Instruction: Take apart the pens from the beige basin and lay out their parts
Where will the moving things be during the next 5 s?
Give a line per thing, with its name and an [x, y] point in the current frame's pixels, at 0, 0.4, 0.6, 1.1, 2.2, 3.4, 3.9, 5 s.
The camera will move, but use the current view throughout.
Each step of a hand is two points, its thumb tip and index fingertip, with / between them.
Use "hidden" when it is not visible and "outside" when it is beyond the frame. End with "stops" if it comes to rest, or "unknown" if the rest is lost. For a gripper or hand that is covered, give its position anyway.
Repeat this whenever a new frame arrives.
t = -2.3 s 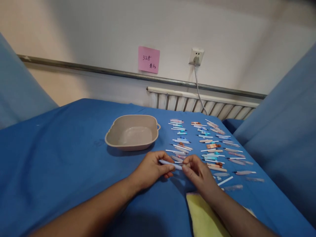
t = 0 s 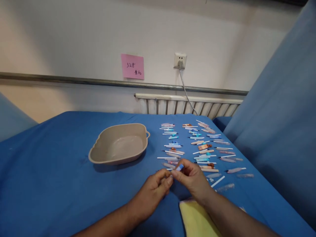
light blue pen: [175, 171] [175, 171] [173, 169] [144, 165] [155, 160] [159, 175] [155, 179] [159, 172]
left hand: [174, 176]/[171, 185] [171, 171]/[171, 183] [169, 171]/[168, 182] [146, 155]/[149, 161] [157, 161]/[161, 161] [152, 175]/[154, 179] [155, 183]/[158, 183] [156, 176]/[155, 174]
right hand: [173, 172]/[177, 174] [170, 172]/[174, 175] [169, 170]/[172, 174] [139, 183]/[151, 183] [161, 171]/[158, 158] [166, 178]/[164, 176] [163, 180]/[163, 184] [163, 178]/[162, 175]

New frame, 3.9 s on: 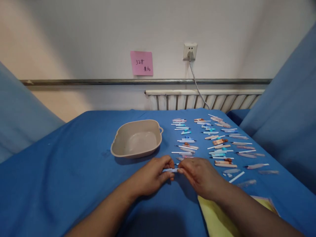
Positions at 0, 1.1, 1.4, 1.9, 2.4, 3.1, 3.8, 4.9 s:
light blue pen: [172, 170] [175, 164] [175, 166] [175, 165] [176, 166] [176, 164] [180, 162] [181, 160]
left hand: [173, 174]/[175, 174] [173, 168]/[172, 166] [175, 171]/[175, 166] [173, 166]/[172, 168] [173, 169]/[172, 168] [173, 167]/[171, 168] [180, 166]/[178, 172] [177, 163]/[177, 174]
right hand: [180, 171]/[180, 176] [180, 169]/[179, 167] [182, 164]/[182, 170] [182, 165]/[182, 167] [180, 163]/[183, 172] [181, 162]/[184, 175] [177, 162]/[184, 166] [189, 152]/[188, 154]

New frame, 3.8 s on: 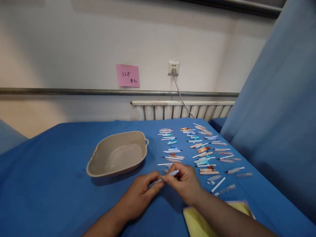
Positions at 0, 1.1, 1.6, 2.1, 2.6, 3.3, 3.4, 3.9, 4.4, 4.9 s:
light blue pen: [166, 177] [166, 175] [166, 173] [167, 173] [164, 174] [162, 174] [162, 174] [163, 176] [163, 177] [154, 174]
light blue pen barrel: hidden hidden hidden hidden [182, 158] [180, 167] [179, 167] [178, 168] [179, 169] [175, 174]
left hand: [166, 182]/[164, 188] [163, 179]/[163, 191] [163, 177]/[162, 189] [166, 180]/[165, 188] [164, 177]/[163, 187] [163, 177]/[164, 186] [164, 177]/[163, 188] [164, 179]/[161, 193] [166, 180]/[166, 191] [161, 176]/[163, 177]
right hand: [162, 178]/[170, 181] [174, 166]/[173, 168] [169, 170]/[169, 166] [173, 165]/[174, 167] [185, 152]/[186, 158] [167, 168]/[168, 169] [167, 168]/[169, 171] [166, 170]/[168, 173] [167, 170]/[168, 174] [163, 181]/[164, 162]

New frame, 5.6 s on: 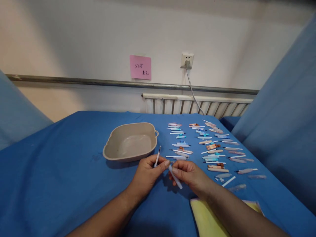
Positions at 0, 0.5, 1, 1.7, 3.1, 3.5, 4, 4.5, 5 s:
light blue pen: [157, 160] [158, 161] [162, 164] [166, 168] [173, 170] [171, 173] [175, 166] [174, 161] [162, 162]
light blue pen barrel: [176, 178] [175, 180] [188, 155] [189, 154] [189, 154] [186, 158] hidden hidden hidden
left hand: [170, 162]/[168, 167] [171, 164]/[169, 169] [175, 167]/[175, 169] [178, 172]/[177, 177] [177, 171]/[181, 182] [179, 175]/[181, 181] [177, 171]/[178, 169] [174, 162]/[178, 158] [160, 151]/[163, 153]
right hand: [172, 171]/[172, 176] [169, 174]/[174, 177] [186, 150]/[185, 154] [187, 150]/[187, 152] [193, 151]/[188, 156] [187, 154]/[185, 160] [174, 167]/[174, 172] [175, 161]/[175, 170] [161, 180]/[169, 180]

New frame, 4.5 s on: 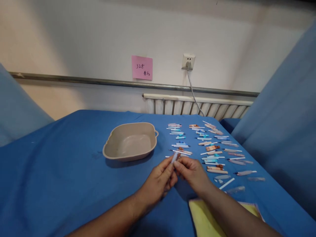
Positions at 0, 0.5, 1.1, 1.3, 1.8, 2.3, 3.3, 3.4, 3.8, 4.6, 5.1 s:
light blue pen: [174, 161] [161, 162] [168, 160] [170, 164] [171, 168] [170, 172] [171, 170] [169, 171] [172, 174] [171, 170] [173, 173]
left hand: [174, 162]/[177, 158] [160, 151]/[163, 153] [166, 159]/[164, 160] [168, 165]/[166, 166] [169, 171]/[170, 177] [169, 176]/[172, 177] [171, 172]/[171, 170] [171, 175]/[171, 168] [173, 178]/[170, 177] [173, 177]/[171, 167] [173, 176]/[171, 177]
right hand: [174, 161]/[175, 170] [160, 180]/[168, 180] [180, 161]/[180, 164] [179, 165]/[178, 165] [177, 170]/[175, 171] [175, 170]/[178, 178] [175, 171]/[177, 176] [175, 170]/[179, 179] [174, 168]/[178, 181] [176, 169]/[176, 174] [175, 168]/[177, 176]

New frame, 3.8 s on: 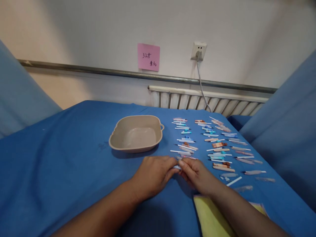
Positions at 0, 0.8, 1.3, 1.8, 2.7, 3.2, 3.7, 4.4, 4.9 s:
left hand: [178, 171]/[175, 170] [178, 171]/[176, 161] [178, 169]/[176, 171] [173, 162]/[177, 158] [175, 166]/[170, 158] [174, 169]/[167, 171] [178, 167]/[175, 174] [178, 168]/[178, 173] [177, 172]/[177, 172]
right hand: [179, 162]/[183, 175] [182, 163]/[181, 168] [181, 162]/[182, 170] [181, 165]/[181, 167] [179, 166]/[173, 165] [181, 169]/[182, 170] [183, 163]/[192, 176] [183, 167]/[185, 166] [182, 164]/[190, 175]

